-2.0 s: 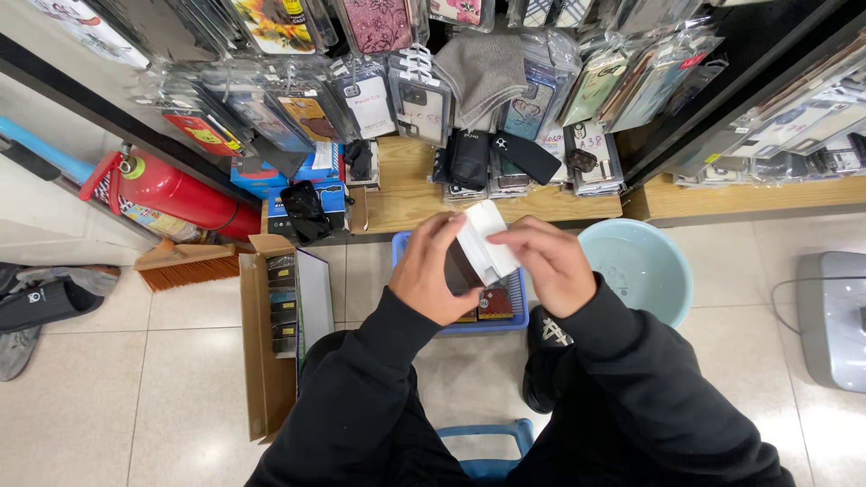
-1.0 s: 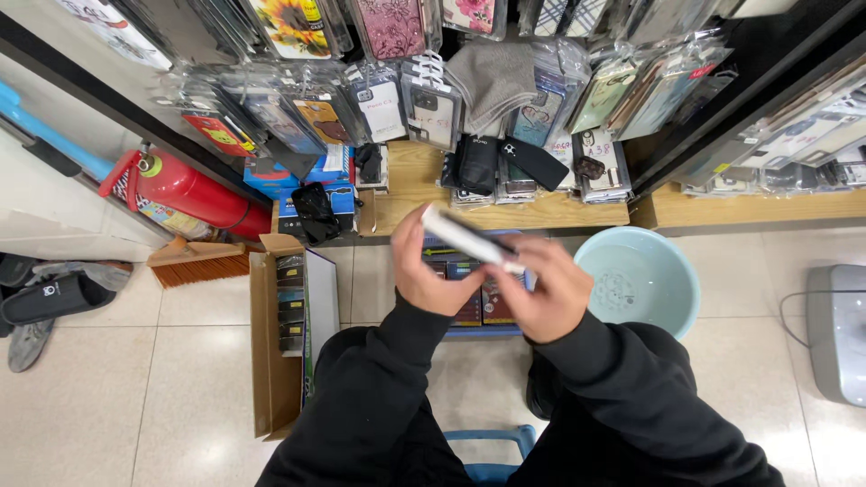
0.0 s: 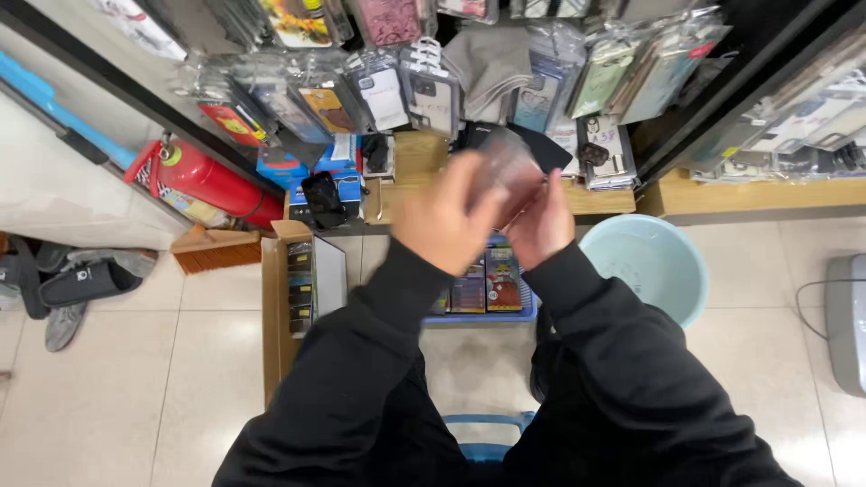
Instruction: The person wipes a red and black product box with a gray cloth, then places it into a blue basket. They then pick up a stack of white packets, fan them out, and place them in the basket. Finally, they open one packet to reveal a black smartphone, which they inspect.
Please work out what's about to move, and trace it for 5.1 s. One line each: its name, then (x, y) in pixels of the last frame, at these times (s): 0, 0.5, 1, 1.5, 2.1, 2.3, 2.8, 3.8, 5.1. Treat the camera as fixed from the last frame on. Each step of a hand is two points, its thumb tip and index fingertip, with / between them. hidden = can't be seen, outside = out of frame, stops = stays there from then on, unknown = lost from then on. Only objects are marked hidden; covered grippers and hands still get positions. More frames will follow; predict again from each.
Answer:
red and black product box: (505, 176) (406, 154) (398, 147) (432, 277) (472, 273) (467, 272) (468, 275) hidden hidden
stack of white packets: hidden (509, 177) (575, 128) (564, 147) (539, 165) (535, 166) (528, 179) (447, 217) (454, 215)
left hand: (500, 190)/(477, 160) (349, 143)/(337, 131) (377, 194)/(369, 194) (435, 294)/(421, 308) (467, 296)/(455, 306) (473, 302)/(464, 293) (491, 315)/(479, 300) (449, 227)/(452, 197) (436, 227)/(440, 195)
right hand: (561, 166)/(515, 166) (535, 162)/(522, 159) (631, 139)/(613, 136) (623, 149)/(607, 139) (597, 151)/(579, 147) (594, 150)/(576, 147) (584, 155)/(569, 154) (448, 240)/(460, 213) (470, 224)/(461, 237)

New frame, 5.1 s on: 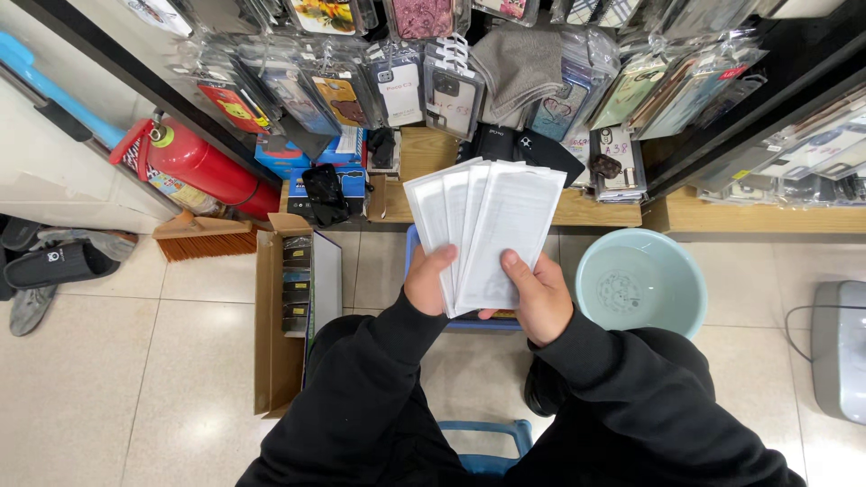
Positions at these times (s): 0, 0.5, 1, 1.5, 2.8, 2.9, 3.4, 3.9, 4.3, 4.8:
stack of white packets: (484, 233) (488, 231) (487, 227) (488, 221) (489, 203) (489, 202) (502, 204) (448, 223) (459, 243) (455, 228)
left hand: (466, 244)/(466, 208) (460, 232)/(456, 200) (452, 231)/(453, 201) (446, 233)/(444, 200) (434, 219)/(438, 193) (434, 218)/(437, 192) (411, 210)/(424, 186) (442, 220)/(423, 197) (457, 254)/(450, 225) (503, 256)/(423, 200)
right hand: (505, 245)/(491, 256) (510, 246)/(492, 254) (515, 241)/(493, 246) (523, 237)/(502, 239) (539, 225)/(517, 225) (543, 223)/(520, 223) (523, 237)/(520, 233) (486, 263)/(499, 226) (468, 283)/(469, 262) (473, 263)/(479, 254)

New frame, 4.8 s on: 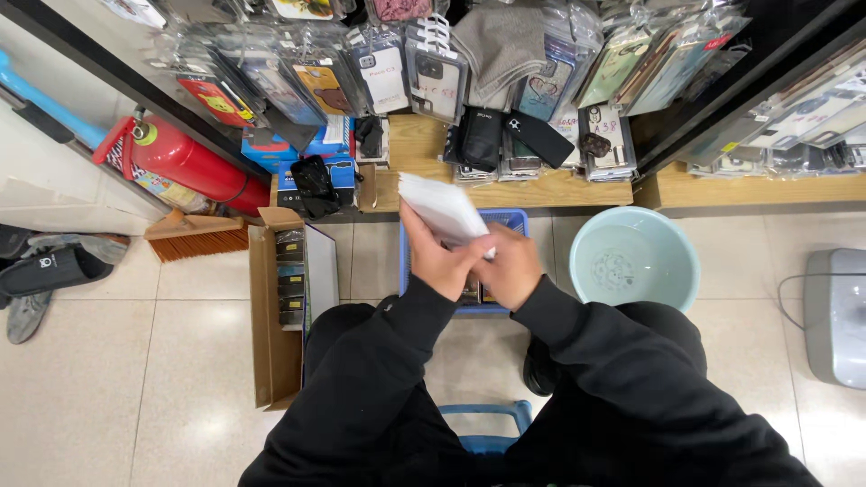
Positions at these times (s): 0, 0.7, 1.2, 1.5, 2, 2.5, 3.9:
stack of white packets: (445, 212) (477, 200) (501, 267) (499, 256) (498, 253) (499, 254) hidden
left hand: (493, 237)/(411, 186) (466, 209)/(410, 192) (481, 251)/(462, 225) (484, 251)/(471, 227) (484, 261)/(472, 233) (478, 267)/(465, 243) (424, 198)/(466, 165)
right hand: (465, 247)/(470, 238) (485, 217)/(491, 209) (503, 273)/(514, 273) (505, 272)/(518, 267) (491, 275)/(515, 259) (489, 277)/(520, 259) (484, 223)/(476, 241)

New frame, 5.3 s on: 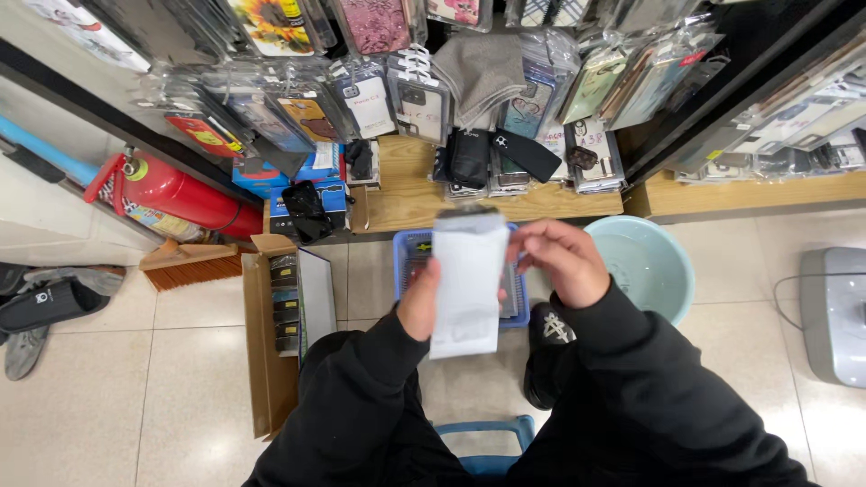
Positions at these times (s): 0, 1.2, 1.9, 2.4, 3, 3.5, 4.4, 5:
single white packet: (467, 285) (504, 324) (509, 303) (523, 320) (515, 332) (508, 341) (459, 297) (421, 276)
black phone-shaped glass panel: (468, 214) (524, 254) (542, 237) (562, 247) (581, 250) (509, 316) (460, 298) (423, 277)
left hand: (441, 267)/(491, 259) (500, 287)/(516, 277) (504, 335)/(497, 315) (518, 353)/(514, 328) (512, 358)/(528, 326) (480, 283)/(539, 301) (423, 259)/(481, 250) (374, 236)/(450, 236)
right hand: (526, 242)/(512, 239) (529, 236)/(533, 244) (548, 219)/(552, 226) (595, 198)/(575, 205) (683, 170)/(616, 162) (536, 219)/(487, 248) (476, 325)/(448, 265) (455, 394)/(414, 343)

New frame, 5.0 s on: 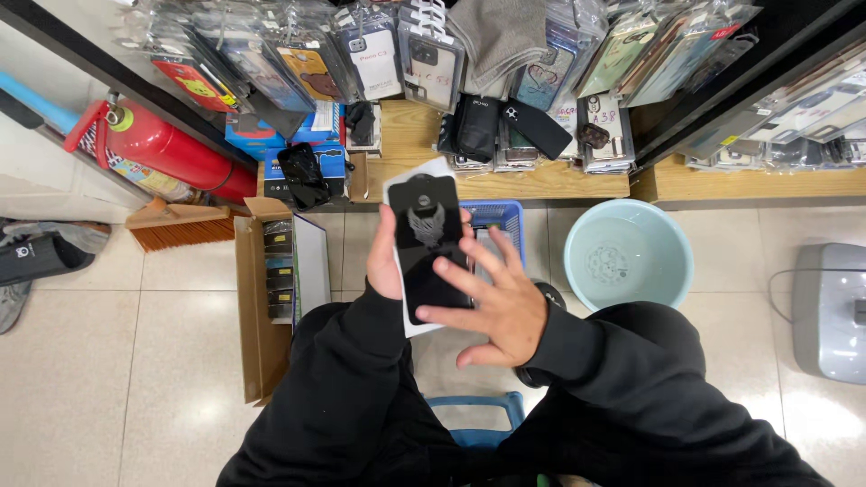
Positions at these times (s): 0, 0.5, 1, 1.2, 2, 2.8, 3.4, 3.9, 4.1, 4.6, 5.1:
single white packet: (428, 248) (474, 286) (428, 246) (433, 248) (479, 286) (464, 273) (416, 239) (393, 230) (410, 237) (399, 236) (408, 241)
black phone-shaped glass panel: (430, 249) (477, 289) (434, 247) (437, 249) (481, 290) (468, 276) (420, 242) (396, 225) (418, 232) (401, 229) (415, 230)
left hand: (380, 202)/(461, 207) (447, 251)/(496, 241) (383, 206)/(465, 211) (385, 207)/(469, 210) (422, 237)/(452, 233) (436, 243)/(461, 217) (369, 206)/(446, 198) (339, 200)/(404, 172) (364, 203)/(429, 183) (344, 201)/(412, 182) (362, 199)/(420, 192)
right hand: (459, 371)/(418, 316) (507, 281)/(485, 213) (444, 380)/(406, 331) (449, 375)/(410, 329) (488, 296)/(465, 231) (508, 272)/(499, 198) (484, 316)/(454, 252) (476, 348)/(441, 287) (464, 353)/(432, 298) (487, 314)/(464, 254) (478, 331)/(453, 275)

